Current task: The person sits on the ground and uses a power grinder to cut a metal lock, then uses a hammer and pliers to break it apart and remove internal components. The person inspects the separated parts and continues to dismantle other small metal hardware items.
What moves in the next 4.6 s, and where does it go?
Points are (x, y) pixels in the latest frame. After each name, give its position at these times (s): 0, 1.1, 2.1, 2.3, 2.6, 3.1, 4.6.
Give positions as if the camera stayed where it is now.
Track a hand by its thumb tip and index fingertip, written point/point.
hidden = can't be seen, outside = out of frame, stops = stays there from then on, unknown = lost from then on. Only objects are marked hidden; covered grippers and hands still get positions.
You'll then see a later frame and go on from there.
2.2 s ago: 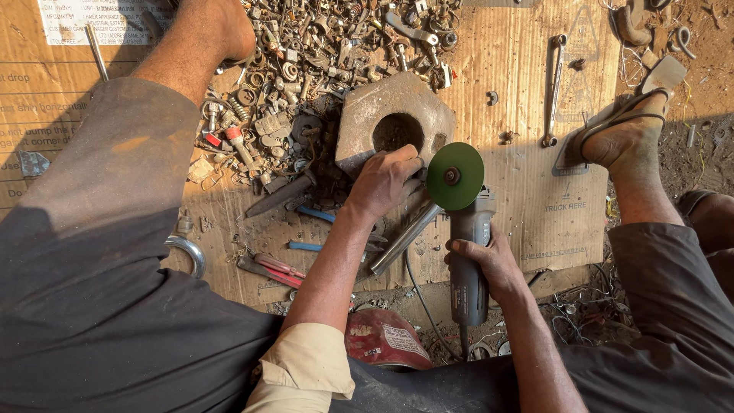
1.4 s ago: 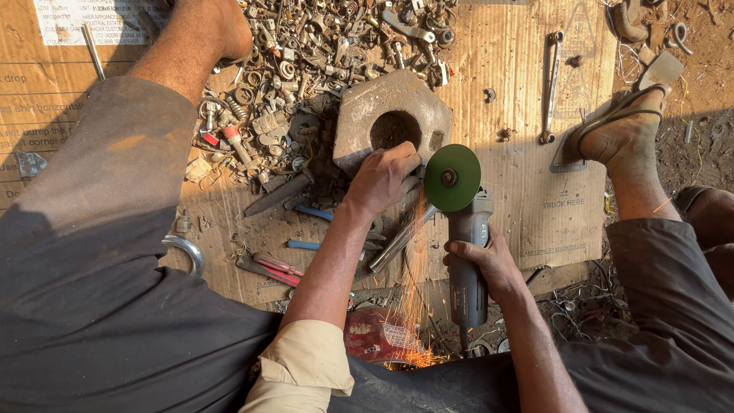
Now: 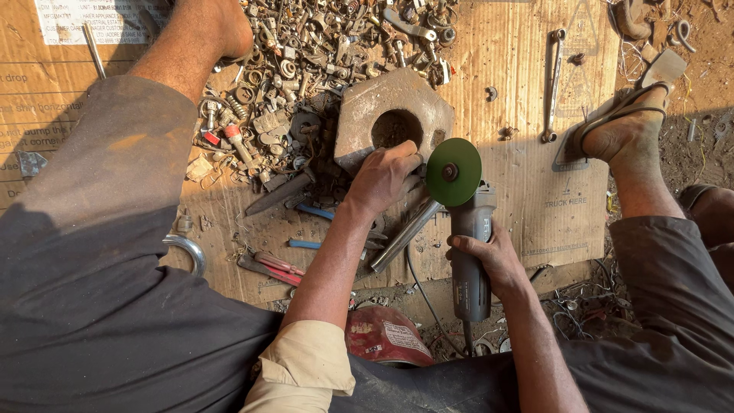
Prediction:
angle grinder with green disc: (468, 226) (590, 224) (666, 162) (687, 156) (628, 147) (602, 100) (551, 121)
hammer with steel handle: (411, 229) (411, 229) (411, 229) (411, 229) (411, 229) (411, 229) (463, 181)
small metal lock: (420, 169) hidden (454, 136) (454, 136) (454, 136) (454, 136) (431, 148)
left hand: (418, 176)/(419, 166) (450, 172)/(432, 174) (528, 260)/(515, 194) (544, 260)/(527, 228) (524, 253)/(505, 215) (491, 235)/(482, 210) (428, 157)/(433, 136)
right hand: (456, 243)/(467, 221) (517, 219)/(515, 206) (551, 179)/(550, 175) (575, 177)/(550, 171) (520, 182)/(522, 178) (535, 151)/(557, 140) (415, 191)/(423, 206)

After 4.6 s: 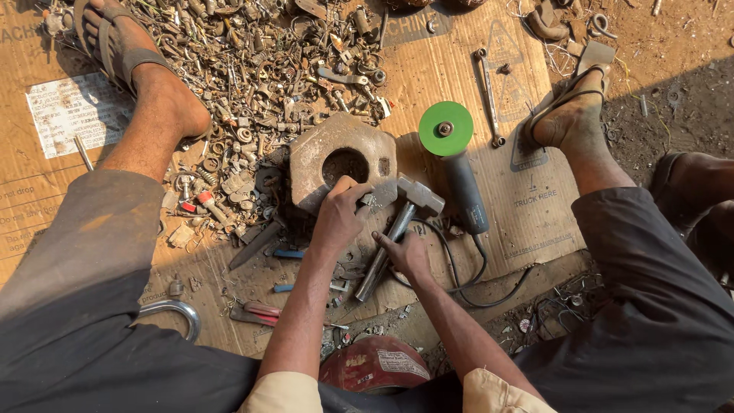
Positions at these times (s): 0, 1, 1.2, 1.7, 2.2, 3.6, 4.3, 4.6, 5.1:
hammer with steel handle: (399, 225) (467, 208) (509, 212) (424, 232) (520, 195) (434, 220) (480, 210) (449, 223) (440, 233)
left hand: (369, 208)/(368, 188) (346, 179)/(347, 165) (362, 202)/(360, 168) (364, 204)/(374, 182) (380, 204)/(372, 182) (372, 207)/(374, 186) (382, 211)/(373, 185) (379, 214)/(377, 189) (379, 207)/(374, 189)
right hand: (375, 237)/(390, 249) (439, 245)/(441, 243) (459, 236)/(461, 237) (411, 244)/(419, 258) (464, 221)/(465, 223) (416, 240)/(420, 246) (445, 240)/(449, 238) (421, 242)/(422, 243) (428, 250)/(432, 254)

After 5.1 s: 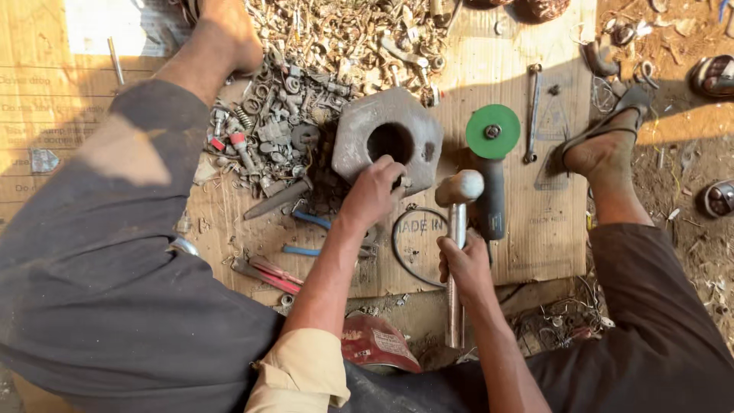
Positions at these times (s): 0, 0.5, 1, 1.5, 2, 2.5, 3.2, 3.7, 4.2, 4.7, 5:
hammer with steel handle: (458, 229) (433, 232) stops
small metal lock: (403, 182) (443, 197) outside outside outside (524, 378) (418, 232) (410, 237) (462, 296) (491, 295) (484, 291)
left hand: (404, 191)/(404, 173) (443, 200)/(445, 183) outside/(516, 400) outside outside (499, 393)/(475, 356) (138, 69)/(95, 27) (388, 264)/(396, 206) (433, 278)/(439, 261) (446, 300)/(457, 264) (442, 299)/(444, 261)
right hand: (442, 244)/(444, 248) (462, 220)/(459, 197) (497, 396)/(515, 371) outside outside (519, 306)/(458, 325) (416, 222)/(420, 209) (438, 225)/(409, 217) (463, 256)/(434, 276) (480, 266)/(440, 281) (458, 266)/(435, 282)

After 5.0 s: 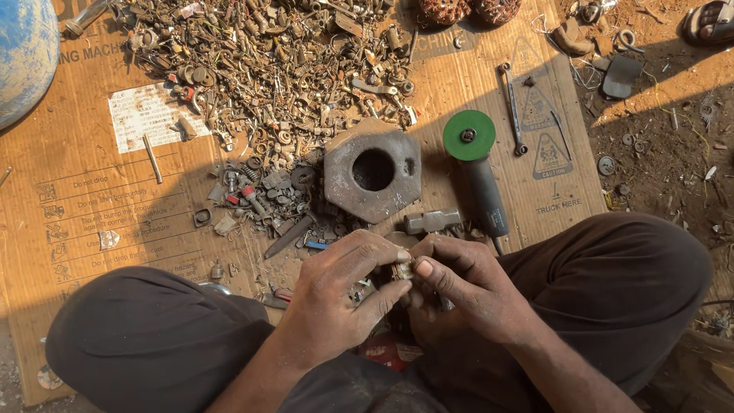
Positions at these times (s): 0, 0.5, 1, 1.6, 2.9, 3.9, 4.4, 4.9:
hammer with steel handle: (432, 225) (432, 225) (432, 225) (432, 225) (432, 225) (441, 248) stops
small metal lock: (404, 270) (392, 197) stops
dark steel chisel: (289, 236) (289, 236) (289, 236) (289, 236) hidden (349, 171) (372, 171) (386, 174)
left hand: (405, 291)/(399, 256) (388, 196)/(384, 184) (389, 208)/(384, 190) (395, 210)/(389, 188) (304, 226)/(299, 211) (374, 164)/(359, 183) (402, 174)/(390, 181) (416, 184)/(400, 191)
right hand: (419, 260)/(408, 279) (500, 241)/(485, 231) (478, 245)/(476, 237) (464, 245)/(469, 236) (456, 262)/(457, 242) (438, 256)/(452, 243) (424, 254)/(444, 235) (426, 253)/(449, 231)

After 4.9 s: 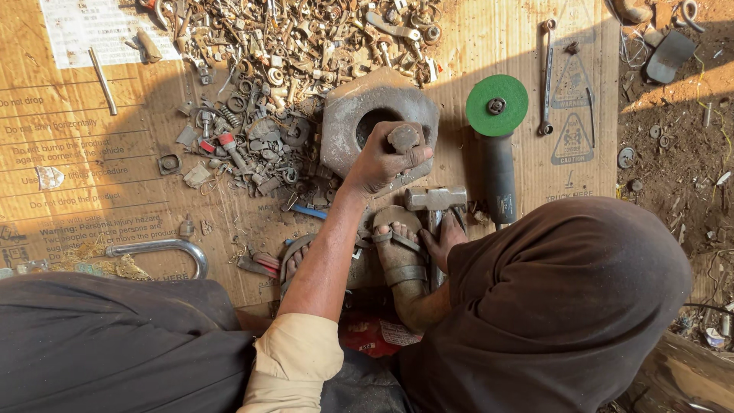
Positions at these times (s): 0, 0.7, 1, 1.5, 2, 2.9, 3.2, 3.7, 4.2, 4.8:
hammer with steel handle: (436, 223) (438, 222) (439, 220) (462, 214) (469, 220) (484, 234) (475, 239) (455, 230) (452, 218) (460, 214)
dark steel chisel: (403, 142) (409, 145) (412, 144) (437, 150) (434, 170) (247, 171) (231, 225) stops
left hand: (429, 154)/(408, 159) (435, 158)/(412, 163) (438, 157)/(413, 162) (452, 175)/(449, 165) (464, 183)/(462, 168) (316, 117)/(316, 108) (386, 142)/(389, 145) (378, 137)/(378, 142) (384, 174)/(380, 166) (402, 166)/(397, 142)
right hand: (419, 225)/(446, 203) (423, 229)/(442, 211) (423, 229)/(450, 211) (463, 228)/(473, 217) (643, 275)/(662, 234) (467, 231)/(474, 239) (466, 217)/(467, 222) (446, 217)/(449, 223) (445, 212)/(445, 218) (445, 212)/(450, 216)

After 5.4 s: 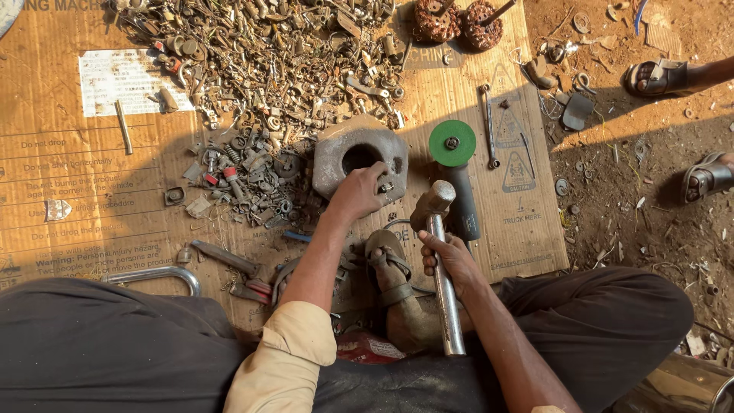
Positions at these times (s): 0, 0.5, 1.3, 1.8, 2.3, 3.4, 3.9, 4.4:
hammer with steel handle: (438, 241) (571, 256) (449, 204) (442, 216) (435, 218) (426, 228) (428, 232) (421, 230)
small metal lock: (385, 187) (387, 189) (384, 183) (386, 185) (387, 184) hidden (377, 173) (380, 192)
left hand: (381, 196)/(385, 171) (358, 143)/(384, 140) (397, 186)/(400, 166) (401, 195)/(387, 173) (403, 194)/(388, 174) (369, 146)/(384, 140) (384, 179)/(386, 164) (375, 193)/(384, 179)
right hand: (422, 233)/(429, 239) (532, 261)/(514, 239) (433, 204)/(438, 214) (425, 212)/(433, 223) (417, 214)/(425, 224) (408, 227)/(405, 215) (412, 235)/(422, 239) (406, 233)/(413, 238)

